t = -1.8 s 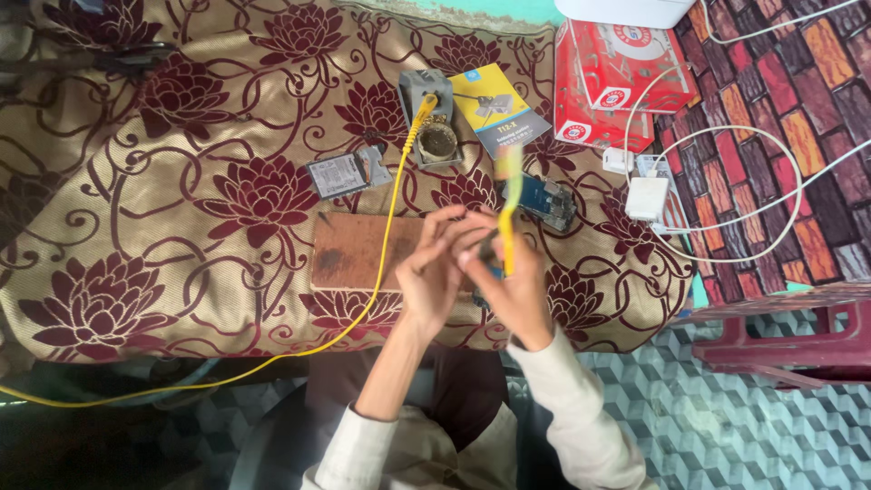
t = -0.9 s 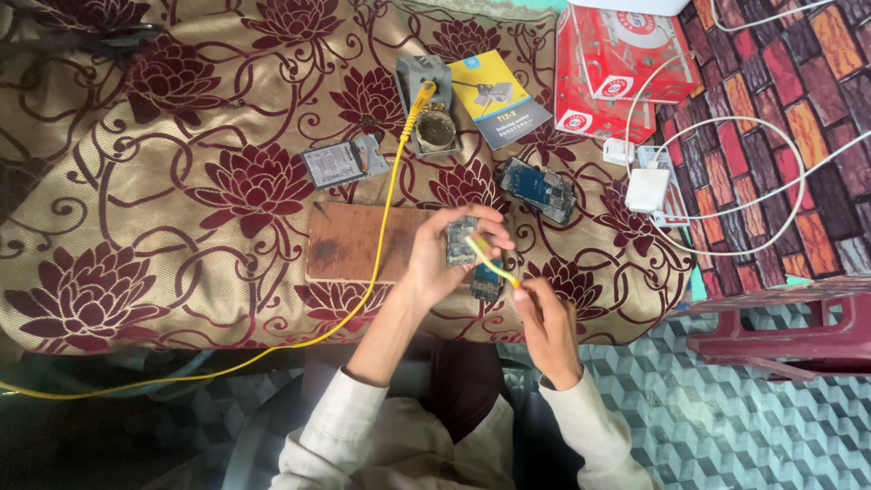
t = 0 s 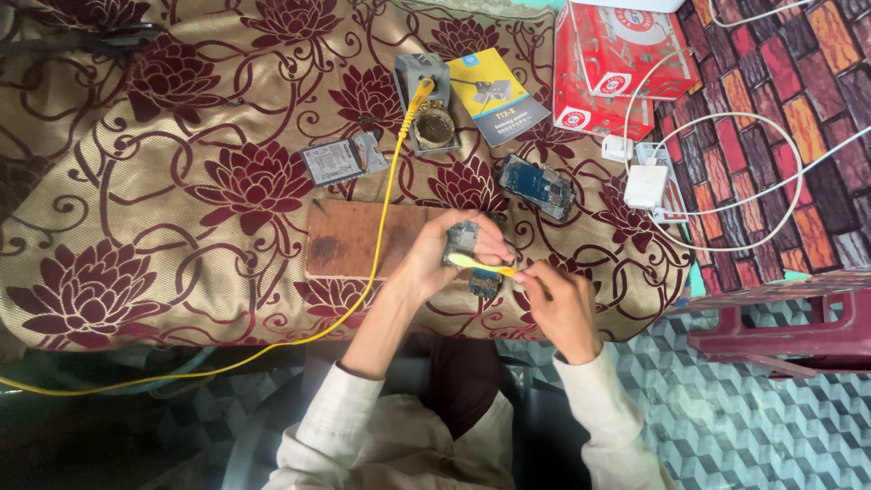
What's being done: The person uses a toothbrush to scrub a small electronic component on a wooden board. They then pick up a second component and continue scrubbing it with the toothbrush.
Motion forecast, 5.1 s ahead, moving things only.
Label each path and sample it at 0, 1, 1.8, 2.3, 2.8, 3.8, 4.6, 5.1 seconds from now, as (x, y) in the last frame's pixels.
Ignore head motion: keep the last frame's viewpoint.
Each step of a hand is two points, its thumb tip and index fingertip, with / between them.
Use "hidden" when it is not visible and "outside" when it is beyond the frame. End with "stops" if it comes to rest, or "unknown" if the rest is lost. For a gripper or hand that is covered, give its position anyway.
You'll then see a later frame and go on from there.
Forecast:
yellow and green toothbrush: (501, 271) (487, 272) (498, 268) (524, 258) (518, 261) (521, 261) (512, 259) (522, 261)
small phone circuit board: (461, 242) (463, 234) (476, 251) (466, 254) (471, 263) (472, 258) (471, 259) (462, 251)
left hand: (469, 212)/(495, 237) (458, 201)/(479, 225) (467, 199)/(509, 243) (441, 195)/(509, 238) (448, 199)/(515, 212) (441, 196)/(517, 208) (440, 198)/(512, 255) (424, 197)/(506, 208)
right hand: (524, 274)/(524, 275) (499, 286)/(506, 297) (506, 283)/(512, 293) (543, 263)/(545, 267) (535, 263)/(544, 268) (540, 262)/(547, 264) (531, 261)/(535, 263) (534, 263)/(539, 266)

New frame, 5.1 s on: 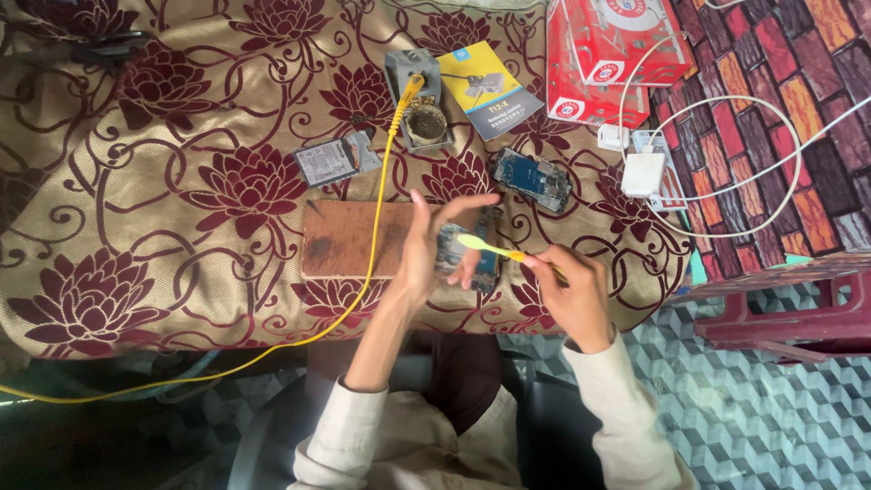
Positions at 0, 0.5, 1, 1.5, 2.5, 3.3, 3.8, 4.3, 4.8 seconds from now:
yellow and green toothbrush: (514, 255) (472, 284) (480, 276) (485, 279) (501, 276) (501, 268) (505, 257) (484, 260) (476, 268)
small phone circuit board: (452, 246) (447, 229) (448, 233) (457, 238) (444, 238) (452, 243) (469, 254) (461, 246) (457, 243)
left hand: (411, 194)/(495, 202) (430, 187)/(465, 211) (436, 190)/(466, 216) (450, 192)/(482, 236) (434, 191)/(452, 228) (446, 200)/(467, 237) (457, 203)/(494, 239) (447, 199)/(478, 222) (431, 201)/(476, 211)
right hand: (527, 255)/(532, 259) (488, 296)/(490, 293) (493, 295)/(497, 295) (505, 287)/(507, 286) (521, 284)/(521, 282) (519, 274)/(520, 276) (519, 266)/(521, 268) (495, 277)/(499, 279) (488, 285)/(492, 291)

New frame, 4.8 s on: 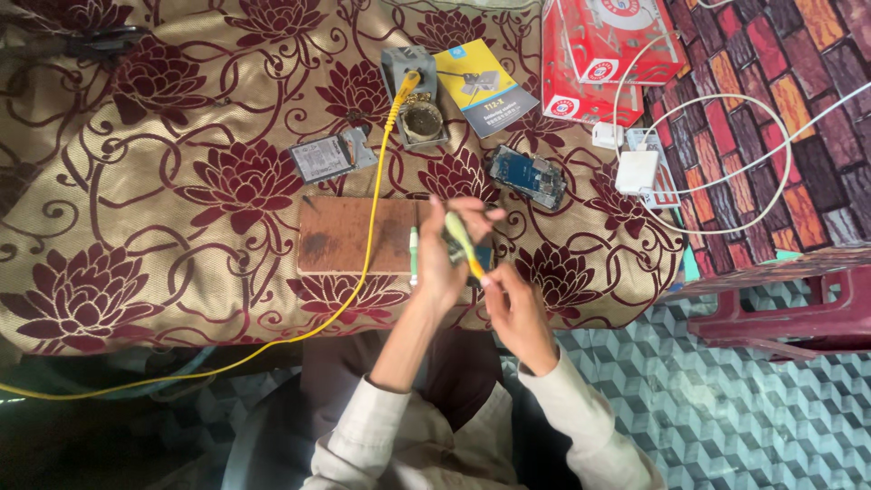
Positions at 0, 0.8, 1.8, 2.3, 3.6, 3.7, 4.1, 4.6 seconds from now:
yellow and green toothbrush: (474, 264) (473, 268) (473, 272) (475, 272) (484, 280) (493, 280) (515, 276) (478, 282)
small phone circuit board: (456, 238) (455, 233) (459, 239) (454, 243) (440, 231) (455, 224) (452, 232) (447, 236)
left hand: (430, 196)/(475, 207) (433, 193)/(477, 204) (439, 195)/(468, 232) (436, 206)/(462, 233) (429, 201)/(455, 199) (442, 197)/(451, 197) (449, 201)/(453, 207) (436, 200)/(467, 211)
right hand: (485, 281)/(489, 287) (485, 286)/(487, 288) (483, 290)/(488, 292) (484, 291)/(490, 293) (494, 299)/(498, 297) (493, 301)/(500, 297) (506, 301)/(515, 297) (480, 301)/(486, 298)

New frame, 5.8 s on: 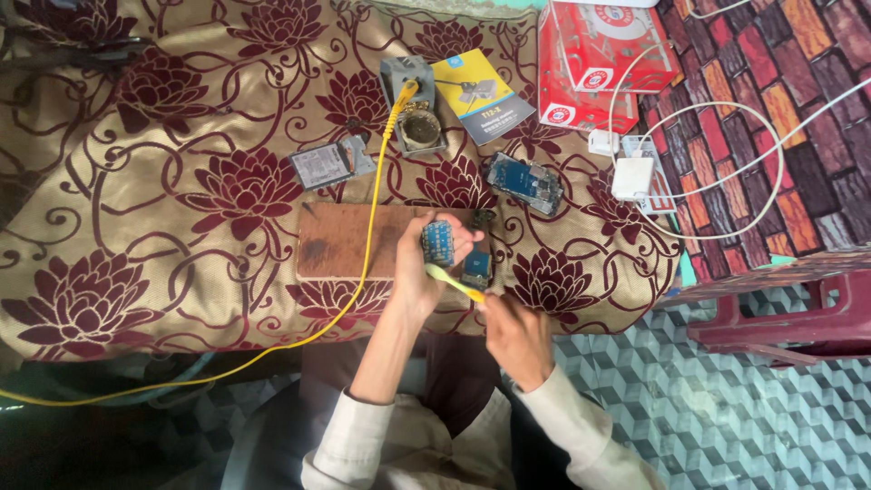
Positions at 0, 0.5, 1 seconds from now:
yellow and green toothbrush: (471, 293) (496, 268) (485, 282)
small phone circuit board: (438, 244) (465, 259) hidden
left hand: (429, 212)/(453, 223) (459, 223)/(486, 238) (465, 228)/(493, 229)
right hand: (497, 299)/(493, 295) (474, 295)/(481, 287) (473, 278)/(485, 278)

